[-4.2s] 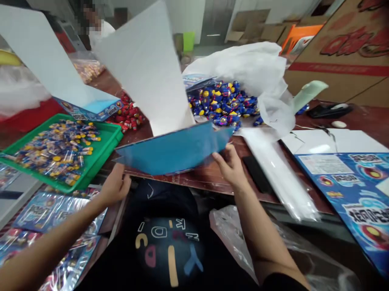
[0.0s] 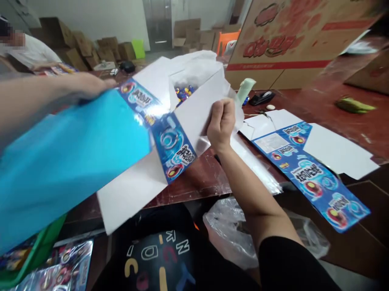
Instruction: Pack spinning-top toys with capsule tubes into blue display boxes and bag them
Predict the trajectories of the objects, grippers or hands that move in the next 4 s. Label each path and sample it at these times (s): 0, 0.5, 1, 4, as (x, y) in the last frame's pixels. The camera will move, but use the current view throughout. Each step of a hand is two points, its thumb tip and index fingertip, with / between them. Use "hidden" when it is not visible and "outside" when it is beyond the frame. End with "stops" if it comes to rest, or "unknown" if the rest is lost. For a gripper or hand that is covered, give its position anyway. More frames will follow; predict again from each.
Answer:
blue display box: (140, 141) (158, 169) (161, 163) (164, 150)
left hand: (124, 85)/(111, 89) (109, 124)/(127, 127) (136, 157)/(129, 128) (142, 167)/(122, 149)
right hand: (215, 104)/(207, 112) (142, 174)/(154, 175) (193, 144)/(194, 124) (168, 160)/(171, 162)

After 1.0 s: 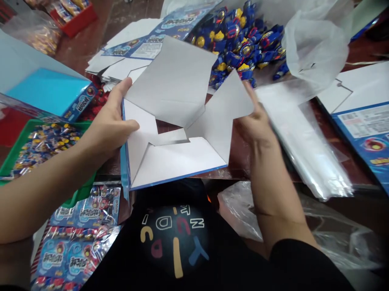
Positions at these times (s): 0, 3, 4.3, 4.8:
blue display box: (179, 133) (175, 117) (120, 100) (123, 118)
stack of flat box blanks: (146, 44) (146, 44) (146, 44) (89, 38)
left hand: (144, 126)/(135, 80) (153, 138)/(129, 113) (47, 58)/(56, 41) unknown
right hand: (233, 111)/(244, 74) (188, 132)/(191, 134) unknown

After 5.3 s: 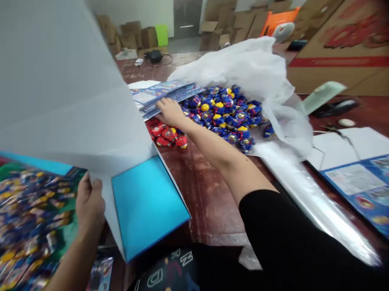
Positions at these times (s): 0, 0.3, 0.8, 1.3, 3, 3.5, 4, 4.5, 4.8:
blue display box: (143, 190) (155, 169) stops
stack of flat box blanks: (159, 95) (171, 111) stops
red spinning-top toy: hidden (176, 140) (164, 162) (147, 193) (129, 166) stops
left hand: (100, 178)/(91, 166) (130, 159)/(122, 153) unknown
right hand: (157, 119)/(156, 108) (177, 146)/(172, 135) unknown

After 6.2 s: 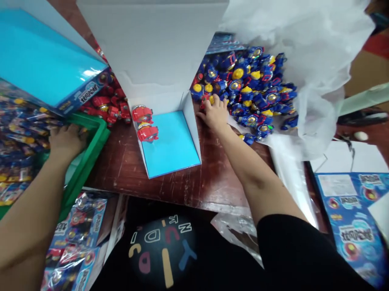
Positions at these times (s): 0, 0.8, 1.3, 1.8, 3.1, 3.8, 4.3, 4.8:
red spinning-top toy: (207, 101) (177, 161) (164, 162) (166, 167) (153, 152) stops
red spinning-top toy: (217, 115) (217, 115) (217, 115) (217, 115) (218, 125) (181, 186) (180, 187) (180, 195)
yellow-capped capsule tube: hidden (158, 176) (138, 173) (145, 180) hidden hidden hidden hidden
yellow-capped capsule tube: hidden hidden hidden hidden hidden (140, 185) (156, 195) (161, 198)
right hand: (200, 114)/(207, 100) (168, 156)/(173, 160) (178, 178)/(162, 165) (172, 177)/(163, 153) (214, 132)/(217, 119) (176, 193)/(172, 178) (168, 198)/(170, 184) (170, 205)/(170, 192)

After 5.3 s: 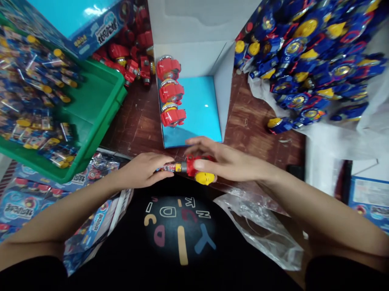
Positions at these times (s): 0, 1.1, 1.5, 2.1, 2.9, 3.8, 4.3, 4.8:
red spinning-top toy: (201, 170) (177, 144) (181, 144) stops
blue spinning-top toy: (280, 124) (280, 124) (257, 120) (221, 141) (216, 121) (188, 69) (198, 66) (198, 66)
yellow-capped capsule tube: hidden hidden (67, 135) (172, 139) (181, 133) hidden hidden hidden
left hand: (171, 172)/(172, 164) (137, 126)/(131, 95) (79, 144)/(78, 141) (172, 145)/(179, 133) (184, 137)/(181, 130) (165, 139)/(170, 120) (74, 102)/(74, 97) (129, 106)/(132, 94)
right hand: (194, 174)/(186, 147) (188, 145)/(180, 120) (240, 127)/(242, 114) (219, 150)/(210, 132) (204, 128)/(207, 87) (189, 84)/(188, 53) (249, 57)/(252, 49) (256, 98)/(267, 72)

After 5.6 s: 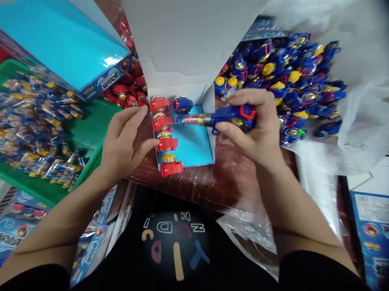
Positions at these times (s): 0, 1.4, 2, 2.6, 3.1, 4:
blue spinning-top toy: (234, 118) (187, 122) stops
blue spinning-top toy: hidden (250, 123) (236, 152) (234, 128) (198, 143) (191, 142)
yellow-capped capsule tube: hidden (143, 133) (187, 158) (194, 141) hidden hidden
left hand: (167, 151)/(160, 114) (142, 143)/(144, 123) (196, 166)/(198, 154) (187, 153)/(190, 130) (183, 176)/(188, 153) (129, 142)/(130, 126)
right hand: (206, 130)/(214, 111) (237, 119)/(247, 107) (227, 152)/(223, 125) (234, 134)/(237, 102) (187, 153)/(185, 135) (232, 109)/(244, 95)

